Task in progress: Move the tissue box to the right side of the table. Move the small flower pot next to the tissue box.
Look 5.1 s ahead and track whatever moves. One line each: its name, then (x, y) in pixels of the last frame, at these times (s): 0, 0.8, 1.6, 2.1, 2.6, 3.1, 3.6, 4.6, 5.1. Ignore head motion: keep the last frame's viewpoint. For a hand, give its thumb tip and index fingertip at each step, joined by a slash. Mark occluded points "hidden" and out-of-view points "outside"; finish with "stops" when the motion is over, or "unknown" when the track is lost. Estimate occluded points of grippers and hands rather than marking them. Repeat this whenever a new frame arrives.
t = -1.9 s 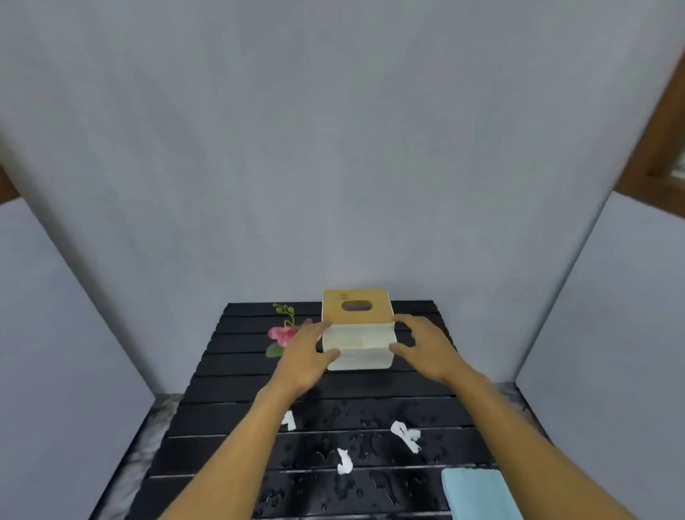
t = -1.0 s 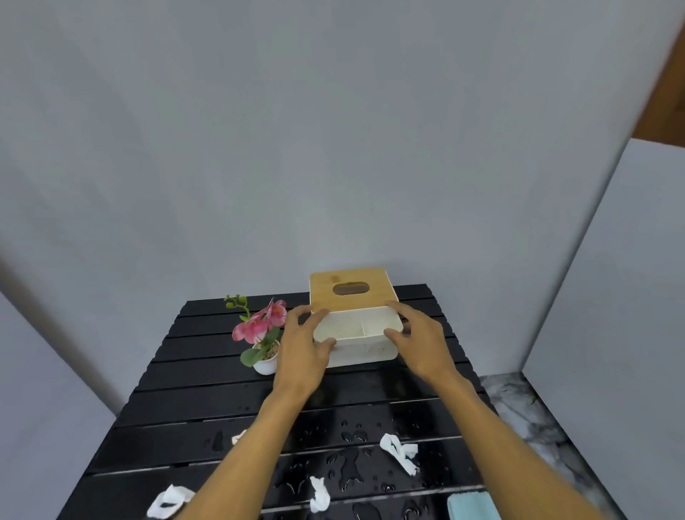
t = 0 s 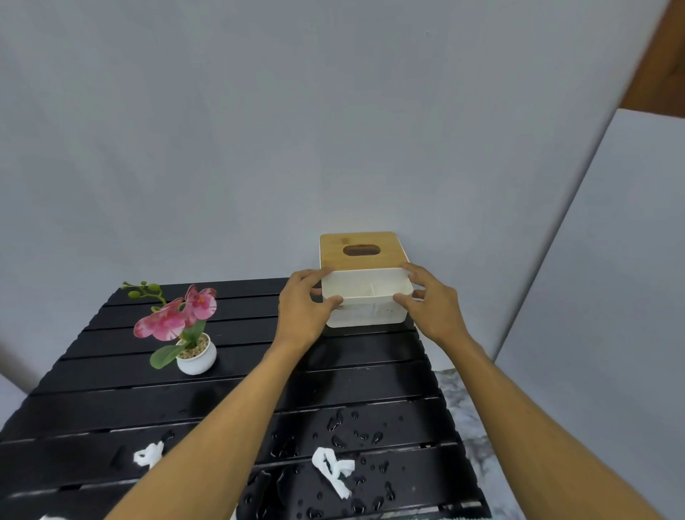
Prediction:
small white pot with pink orchid: (186, 335) (186, 335) (201, 330) (262, 302) (292, 277) (296, 259) (296, 257) (285, 261) (285, 261)
left hand: (341, 296)/(330, 267) (274, 349)/(277, 329) (127, 383)/(130, 353) (204, 338)/(206, 313) (214, 332)/(222, 314) (213, 332)/(222, 313) (218, 333)/(222, 313) (58, 450)/(78, 413) outside
right hand: (396, 293)/(402, 262) (359, 326)/(376, 305) (164, 361)/(176, 341) (243, 325)/(255, 308) (280, 292)/(288, 284) (285, 274)/(296, 270) (281, 273)/(301, 266) (398, 510)/(398, 469) outside

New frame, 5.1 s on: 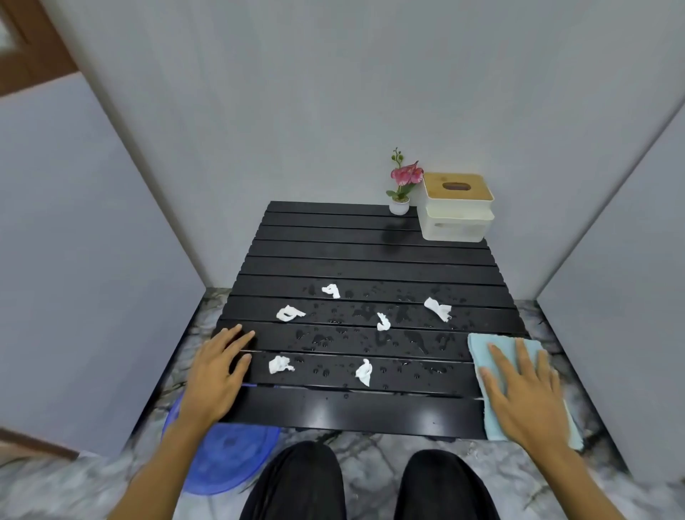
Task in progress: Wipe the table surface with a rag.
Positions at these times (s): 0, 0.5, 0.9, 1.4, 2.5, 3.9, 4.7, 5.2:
light blue rag: (520, 384) (508, 385) (432, 378) (429, 360) (465, 319) (474, 290) (376, 278) (329, 307)
crumpled white tissue scrap: (332, 291) (332, 291) (332, 291) (332, 291) (332, 291) (332, 291) (332, 291) (319, 317)
crumpled white tissue scrap: (383, 322) (383, 322) (383, 322) (383, 322) (383, 322) (383, 322) (383, 322) (331, 341)
crumpled white tissue scrap: (438, 309) (438, 309) (438, 309) (438, 309) (430, 310) (352, 336) (352, 336) (350, 345)
left hand: (247, 353)/(250, 335) (248, 354)/(252, 335) (247, 354)/(251, 335) (247, 350)/(251, 334) (258, 319)/(259, 302) (274, 293)/(276, 278) stops
right hand: (487, 372)/(494, 348) (476, 366)/(489, 339) (404, 363)/(412, 340) (437, 341)/(439, 318) (447, 308)/(453, 291) (472, 283)/(480, 271) (366, 274)/(365, 257) (318, 299)/(306, 287)

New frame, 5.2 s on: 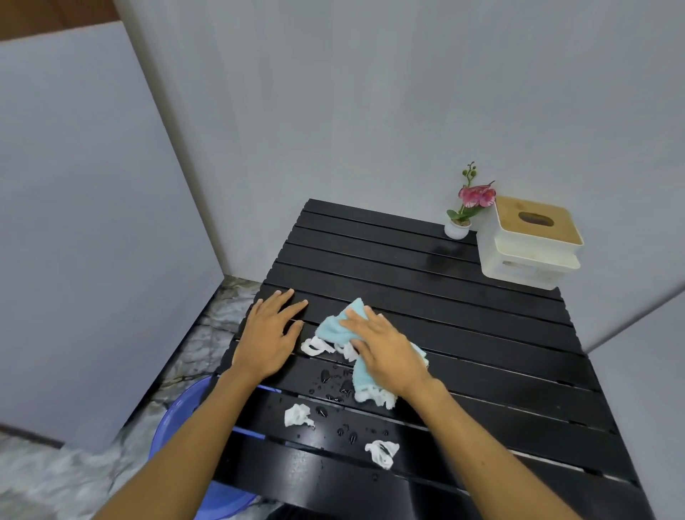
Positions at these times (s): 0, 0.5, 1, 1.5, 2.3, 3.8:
light blue rag: (366, 348) (421, 320) (404, 294) (353, 290) (387, 353) (393, 446)
crumpled white tissue scrap: (348, 350) (326, 379) stops
crumpled white tissue scrap: (316, 346) (299, 378) stops
crumpled white tissue scrap: (364, 393) (359, 411) (359, 411) (359, 411) (359, 411) (350, 410)
crumpled white tissue scrap: (383, 398) (379, 416) (379, 416) (379, 416) (379, 416) (360, 419)
crumpled white tissue scrap: (382, 452) (382, 452) (382, 452) (382, 452) (382, 452) (358, 441)
left hand: (299, 317)/(304, 299) (290, 333)/(294, 308) (289, 331)/(292, 306) (290, 331)/(292, 308) (250, 382)/(258, 354) (258, 392)/(267, 363)
right hand: (354, 336)/(341, 317) (420, 306)/(424, 287) (389, 285)/(392, 268) (338, 286)/(331, 268) (378, 331)/(362, 310) (376, 426)/(376, 386)

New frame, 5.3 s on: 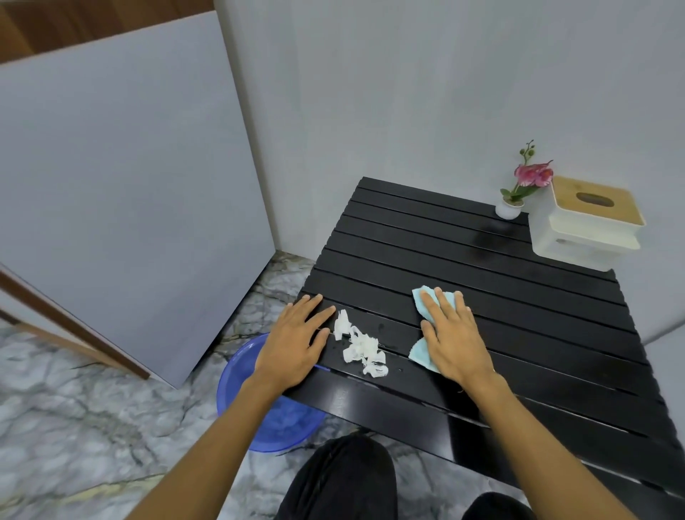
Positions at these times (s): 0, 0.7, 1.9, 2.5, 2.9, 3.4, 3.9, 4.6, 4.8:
light blue rag: (437, 328) (385, 354) (378, 374) (286, 331) (347, 285) (403, 285) (361, 277) (294, 356) (298, 361)
crumpled white tissue scrap: (375, 368) (365, 385) (344, 385) hidden hidden hidden hidden hidden hidden
left hand: (326, 327)/(331, 306) (325, 328)/(329, 307) (313, 342)/(318, 318) (224, 325)/(228, 301) (234, 311)/(238, 288) (318, 326)/(322, 300) (293, 318)/(296, 292) (251, 335)/(253, 309) (260, 335)/(262, 309)
right hand: (428, 322)/(427, 292) (381, 342)/(364, 316) (359, 380)/(376, 332) (266, 336)/(279, 297) (335, 292)/(348, 252) (389, 287)/(398, 264) (347, 282)/(348, 256) (277, 368)/(274, 326) (280, 373)/(284, 329)

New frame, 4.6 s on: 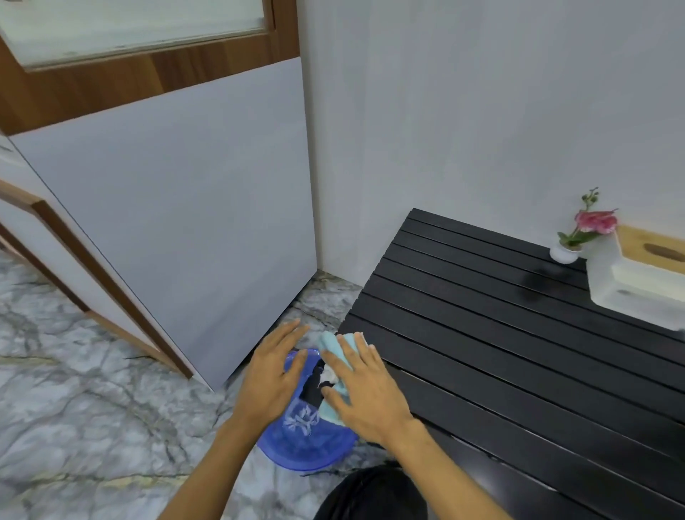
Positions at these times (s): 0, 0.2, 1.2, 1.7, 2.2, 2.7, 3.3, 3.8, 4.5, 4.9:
light blue rag: (341, 375) (344, 379) (366, 340) (406, 336) (391, 370) (425, 407) (591, 475) (677, 506) outside outside
left hand: (306, 349)/(307, 325) (313, 351)/(315, 326) (278, 322)/(281, 301) (353, 333)/(356, 312) (352, 345)/(355, 325) (379, 362)/(383, 340) (381, 364)/(382, 343) (395, 364)/(400, 342) (421, 350)/(422, 328) (474, 300)/(475, 280)
right hand: (325, 385)/(324, 344) (328, 390)/(334, 347) (344, 342)/(369, 289) (385, 327)/(409, 296) (374, 367)/(383, 332) (426, 410)/(432, 373) (606, 491)/(628, 439) outside (644, 459)/(660, 431) (580, 332)/(594, 321)

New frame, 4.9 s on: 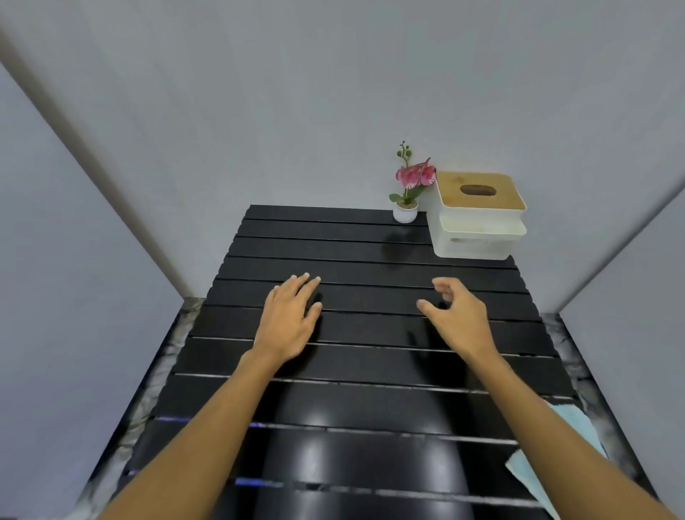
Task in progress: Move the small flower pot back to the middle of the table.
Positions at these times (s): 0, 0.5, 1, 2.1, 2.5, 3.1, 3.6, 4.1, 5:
small white pot with pink orchid: (409, 192) (409, 192) (408, 192) (368, 238) (343, 253) (326, 254) (325, 250) (325, 251) (335, 249)
left hand: (317, 300)/(316, 276) (331, 279)/(330, 260) (330, 279)/(329, 260) (325, 286)/(325, 267) (293, 321)/(295, 296) (292, 320)/(293, 296) (293, 320)/(293, 297) (292, 320)/(294, 297) (424, 262)/(417, 229)
right hand: (419, 301)/(431, 282) (392, 226)/(413, 214) (399, 207)/(411, 203) (359, 256)/(369, 248) (333, 269)/(344, 262) (318, 270)/(329, 259) (318, 266)/(332, 255) (315, 271)/(334, 253) (505, 254)/(527, 230)

